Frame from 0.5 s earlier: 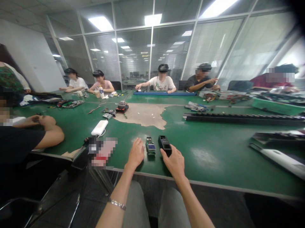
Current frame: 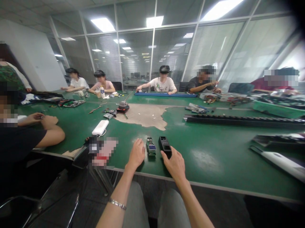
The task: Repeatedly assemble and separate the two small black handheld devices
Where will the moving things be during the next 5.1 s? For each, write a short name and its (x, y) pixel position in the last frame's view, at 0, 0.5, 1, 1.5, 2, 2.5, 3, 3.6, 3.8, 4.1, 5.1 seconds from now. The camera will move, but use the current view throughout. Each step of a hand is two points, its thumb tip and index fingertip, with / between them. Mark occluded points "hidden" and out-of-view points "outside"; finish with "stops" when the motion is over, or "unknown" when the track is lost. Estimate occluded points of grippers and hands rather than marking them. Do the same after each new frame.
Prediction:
black handheld device casing: (165, 146) (159, 141) (152, 141) (151, 146) (152, 142) (167, 146) (168, 147) (162, 142) (157, 142) (152, 140) (151, 146)
left hand: (144, 147)/(146, 142) (143, 147)/(145, 142) (142, 147)/(144, 142) (143, 148)/(142, 143) (147, 148)/(146, 143) (147, 148)/(146, 143) (148, 154)/(147, 143) (152, 159)/(147, 144) (152, 159)/(148, 145) (151, 158)/(148, 145) (148, 157)/(146, 144)
right hand: (164, 152)/(169, 147) (158, 147)/(162, 142) (150, 146)/(156, 142) (149, 152)/(156, 146) (151, 146)/(155, 143) (166, 150)/(171, 147) (165, 152)/(175, 146) (162, 148)/(168, 142) (157, 146)/(162, 141) (151, 144)/(156, 140) (149, 152)/(156, 145)

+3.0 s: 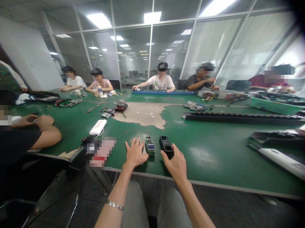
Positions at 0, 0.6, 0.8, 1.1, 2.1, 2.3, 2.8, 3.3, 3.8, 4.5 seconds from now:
black handheld device casing: (166, 146) (161, 141) (155, 142) (150, 140) (150, 145) (149, 145) (158, 135) (167, 147) stops
left hand: (146, 154)/(145, 143) (151, 158)/(145, 144) (150, 158)/(146, 144) (149, 157)/(147, 145) (147, 156)/(144, 143) (146, 156)/(144, 143) (152, 159)/(144, 142) stops
right hand: (164, 152)/(173, 144) (161, 147)/(166, 141) (155, 146)/(160, 140) (149, 144)/(155, 139) (147, 152)/(155, 144) (147, 151)/(155, 144) (157, 143)/(162, 137) (166, 151)/(171, 147) (163, 152)/(174, 145) (165, 151)/(170, 145)

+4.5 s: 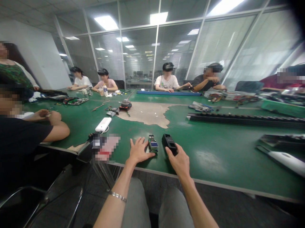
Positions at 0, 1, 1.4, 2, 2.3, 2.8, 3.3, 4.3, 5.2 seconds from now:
black handheld device casing: (169, 144) (153, 142) (152, 143) (158, 133) (167, 142) (168, 143) (168, 143) (154, 138) (153, 142)
left hand: (156, 155)/(150, 141) (150, 153)/(147, 139) (149, 153)/(147, 139) (155, 156)/(148, 139) (156, 156)/(148, 140) (156, 155)/(149, 140) (155, 154)/(150, 141) (153, 154)/(150, 142) (151, 152)/(149, 139)
right hand: (169, 148)/(174, 143) (151, 148)/(157, 141) (150, 149)/(159, 142) (158, 139)/(162, 135) (166, 145)/(171, 142) (165, 148)/(174, 143) (166, 148)/(173, 143) (153, 143)/(158, 138) (151, 146)/(157, 140)

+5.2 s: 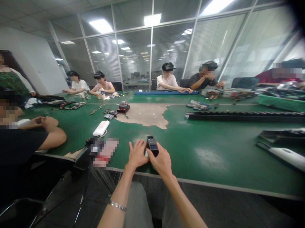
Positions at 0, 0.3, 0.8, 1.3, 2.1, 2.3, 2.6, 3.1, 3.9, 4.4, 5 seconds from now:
black handheld device casing: (152, 145) (152, 145) (155, 138) (165, 146) (165, 145) (165, 145) (165, 145) (164, 142) (152, 142) stops
right hand: (150, 149)/(156, 142) (151, 150)/(154, 144) (154, 145)/(159, 138) (163, 150)/(168, 144) (162, 151)/(172, 143) (162, 151)/(171, 143) (163, 151)/(169, 144) (163, 146)/(169, 140) (149, 146)/(158, 139) (148, 147)/(159, 138) (149, 149)/(154, 142)

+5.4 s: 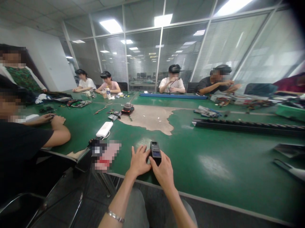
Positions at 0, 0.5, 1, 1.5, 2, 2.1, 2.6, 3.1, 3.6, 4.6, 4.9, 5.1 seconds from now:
black handheld device casing: (155, 151) (156, 152) (156, 151) (174, 151) (175, 154) (175, 154) (175, 154) (174, 154) (166, 149) (156, 153) stops
left hand: (152, 163)/(153, 150) (151, 163)/(152, 150) (152, 164)/(152, 150) (159, 166)/(152, 150) unknown
right hand: (153, 158)/(158, 150) (152, 158)/(157, 151) (154, 157)/(158, 150) (172, 155)/(177, 149) (171, 159)/(182, 152) (171, 160)/(183, 151) (169, 159)/(184, 151) (171, 161)/(180, 153) (164, 154)/(170, 147) (151, 157)/(164, 148) (152, 157)/(163, 149) (152, 158)/(158, 151)

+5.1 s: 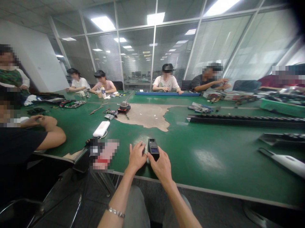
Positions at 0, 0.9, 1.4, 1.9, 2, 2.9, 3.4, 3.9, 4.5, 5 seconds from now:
black handheld device casing: (153, 149) (168, 148) (167, 148) (167, 148) (167, 149) (155, 143) (152, 149) (153, 149) (163, 139) (168, 148)
left hand: (145, 154)/(146, 145) (150, 159)/(147, 143) (151, 163)/(147, 144) (147, 157)/(147, 145) (147, 157)/(148, 145) (147, 155)/(146, 144) (147, 154)/(146, 144) (146, 155)/(146, 144) (145, 156)/(147, 144) unknown
right hand: (151, 153)/(155, 146) (165, 152)/(170, 146) (164, 154)/(174, 146) (164, 154)/(172, 146) (164, 154)/(172, 147) (153, 147)/(158, 141) (150, 154)/(158, 145) (150, 155)/(158, 146) (162, 145)/(168, 137) (167, 152)/(173, 145)

